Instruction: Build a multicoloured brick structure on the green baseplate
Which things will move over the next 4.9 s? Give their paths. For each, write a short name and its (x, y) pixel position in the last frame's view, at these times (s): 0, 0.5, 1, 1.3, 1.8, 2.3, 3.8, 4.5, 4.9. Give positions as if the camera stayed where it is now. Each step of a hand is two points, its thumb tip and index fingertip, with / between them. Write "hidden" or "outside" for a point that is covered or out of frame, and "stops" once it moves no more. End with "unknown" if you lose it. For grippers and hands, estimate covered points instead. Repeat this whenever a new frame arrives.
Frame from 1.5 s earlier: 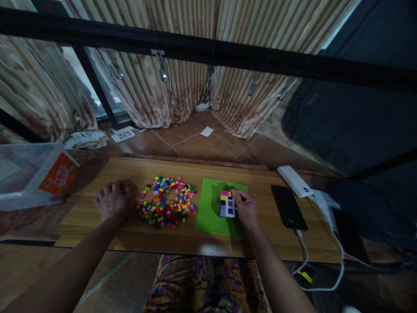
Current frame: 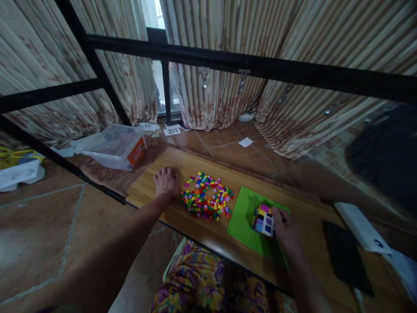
light blue brick: hidden hidden hidden hidden hidden hidden (213, 202) (219, 209) (220, 207)
right hand: (274, 208)/(272, 211) (212, 227)/(209, 224) (200, 213)/(198, 212) (202, 206)/(198, 204) (188, 216)/(183, 212) (206, 184)/(206, 181) (213, 204)/(212, 201) (218, 210)/(215, 204) (220, 206)/(214, 205)

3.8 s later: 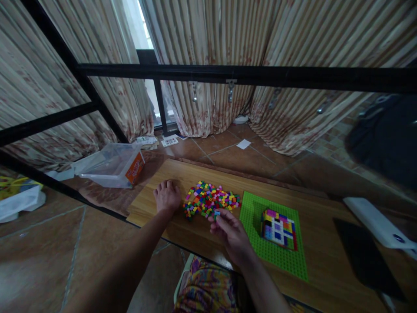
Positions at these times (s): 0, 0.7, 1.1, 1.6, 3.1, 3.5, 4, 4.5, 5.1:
light blue brick: (217, 214) (224, 220) (224, 218) (225, 215) (227, 221) (228, 222) (232, 226) stops
right hand: (217, 217)/(216, 213) (223, 222)/(220, 215) (225, 217)/(219, 216) (228, 211)/(223, 208) (229, 222)/(224, 215) (229, 220)/(224, 220) (233, 218)/(228, 222) (231, 213)/(225, 213) (228, 210)/(222, 210)

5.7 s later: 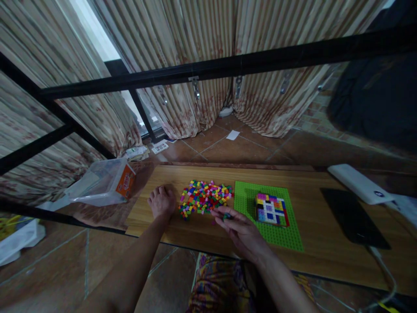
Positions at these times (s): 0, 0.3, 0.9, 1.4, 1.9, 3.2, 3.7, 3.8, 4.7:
light blue brick: (226, 217) (225, 215) (225, 219) (223, 218) (223, 222) (231, 224) (227, 212) (222, 207) (247, 219)
right hand: (223, 221)/(221, 211) (223, 217)/(218, 217) (227, 218)/(224, 218) (224, 220)/(220, 219) (218, 223)/(216, 223) (226, 216)/(223, 204) (219, 200)/(218, 199) (215, 195)/(214, 197) (251, 221)/(245, 206)

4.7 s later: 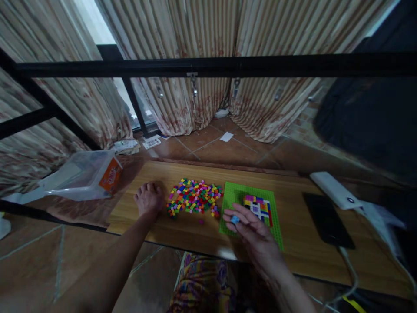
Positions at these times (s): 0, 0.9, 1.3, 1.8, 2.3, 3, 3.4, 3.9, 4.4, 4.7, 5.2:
light blue brick: (235, 220) (276, 203) (268, 200) stops
right hand: (238, 222)/(233, 207) (275, 205)/(276, 201) (267, 202)/(266, 197) (266, 201)/(263, 197) (268, 200)/(262, 195) (266, 197)/(259, 198) (266, 198)/(259, 200) (242, 204)/(239, 199) (187, 233)/(183, 236) (203, 223)/(201, 222) (215, 228)/(211, 229)

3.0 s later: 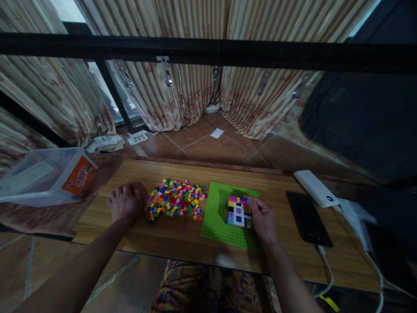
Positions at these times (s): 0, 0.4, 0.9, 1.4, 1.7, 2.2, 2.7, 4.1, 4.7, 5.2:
right hand: (250, 198)/(244, 199) (249, 199)/(243, 200) (223, 208)/(222, 202) (165, 241)/(161, 243) (183, 228)/(182, 227) (195, 235)/(191, 235) (259, 206)/(259, 204) (263, 204)/(262, 201) (203, 224)/(203, 222) (199, 223)/(194, 222)

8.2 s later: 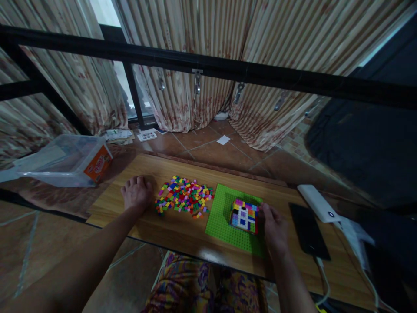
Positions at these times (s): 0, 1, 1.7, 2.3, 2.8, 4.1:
right hand: (264, 204)/(258, 206) (271, 205)/(262, 206) (203, 218)/(198, 216) (206, 220)/(199, 213) (206, 220)/(198, 213) (212, 200)/(211, 196)

